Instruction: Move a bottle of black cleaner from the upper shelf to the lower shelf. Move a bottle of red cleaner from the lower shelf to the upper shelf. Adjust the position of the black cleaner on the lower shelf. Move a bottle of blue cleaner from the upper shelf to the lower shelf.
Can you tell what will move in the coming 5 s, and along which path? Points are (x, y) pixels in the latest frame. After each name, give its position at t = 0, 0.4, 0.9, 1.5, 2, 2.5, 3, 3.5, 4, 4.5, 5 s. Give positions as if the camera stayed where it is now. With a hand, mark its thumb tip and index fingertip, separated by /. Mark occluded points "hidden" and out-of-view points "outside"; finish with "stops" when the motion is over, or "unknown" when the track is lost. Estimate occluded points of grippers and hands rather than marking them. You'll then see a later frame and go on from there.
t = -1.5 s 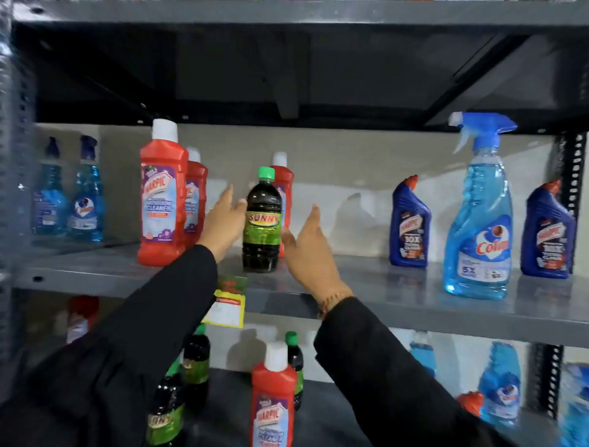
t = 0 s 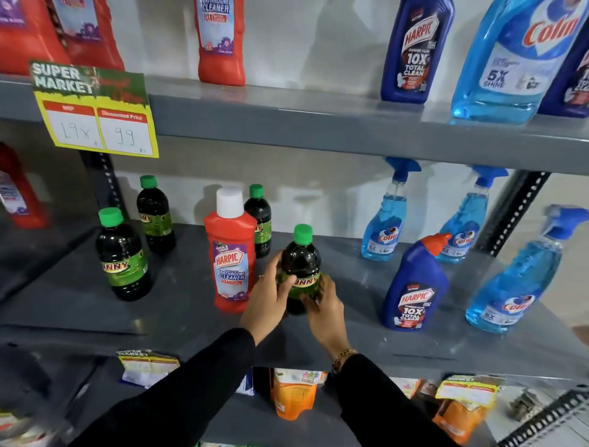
black Sunny bottle with green cap: (300, 270) (293, 276) (293, 276) (293, 276) (293, 276) (293, 276) (293, 276) (279, 269) (243, 268) (248, 270) (248, 270)
red Harpic bottle with white cap: (231, 253) (231, 253) (233, 261) outside outside outside outside stops
blue Colin spray bottle: (520, 41) (520, 41) (520, 41) (520, 41) (520, 41) (520, 41) (520, 41) (520, 41) (520, 41) (520, 41) outside
left hand: (293, 274)/(284, 248) (267, 271)/(264, 255) (220, 266)/(213, 244) outside outside outside (286, 257)/(276, 232) (279, 266)/(266, 245) (235, 268)/(228, 248) (444, 44)/(459, 47) outside
right hand: (304, 297)/(315, 273) (283, 304)/(289, 278) (238, 296)/(247, 272) outside outside outside (296, 286)/(323, 258) (280, 296)/(290, 273) (247, 296)/(261, 270) (443, 148)/(443, 144) (530, 52)/(538, 39)

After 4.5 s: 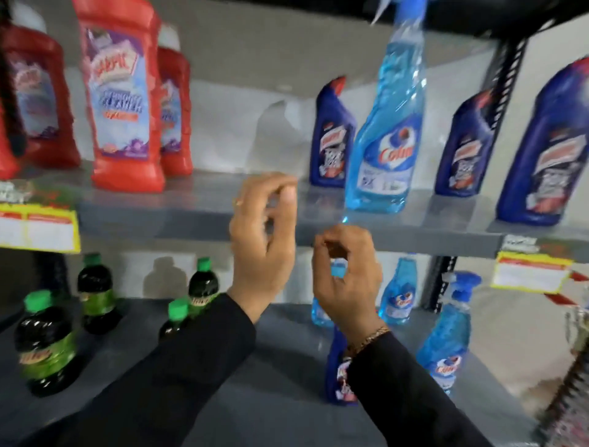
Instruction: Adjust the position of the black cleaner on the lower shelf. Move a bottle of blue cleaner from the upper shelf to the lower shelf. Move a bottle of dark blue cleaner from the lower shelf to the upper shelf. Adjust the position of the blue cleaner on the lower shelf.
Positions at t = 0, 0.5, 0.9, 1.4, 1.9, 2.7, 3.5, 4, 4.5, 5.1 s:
blue Colin spray bottle: (391, 120) (402, 111) (513, 114) (316, 359) (279, 334) (300, 349) (300, 349) (300, 349) (300, 349) (290, 333)
dark blue Harpic bottle with red cap: (339, 369) (339, 369) (339, 369) (339, 369) (339, 369) (353, 355) (470, 117) (384, 134) (377, 153) (377, 153)
left hand: (288, 181)/(300, 182) (401, 115)/(377, 97) (463, 121)/(429, 71) (309, 381)/(282, 333) (275, 354)/(261, 320) (355, 343)/(337, 325) (438, 123)/(430, 76) (373, 120)/(365, 86) (313, 236)/(311, 223) (297, 338)/(282, 316)
right hand: (322, 240)/(319, 238) (386, 167)/(394, 156) (456, 202)/(466, 163) (307, 407)/(317, 373) (278, 380)/(289, 359) (358, 392)/(367, 368) (463, 182)/(506, 135) (386, 164)/(395, 147) (383, 275)/(369, 261) (295, 365)/(306, 334)

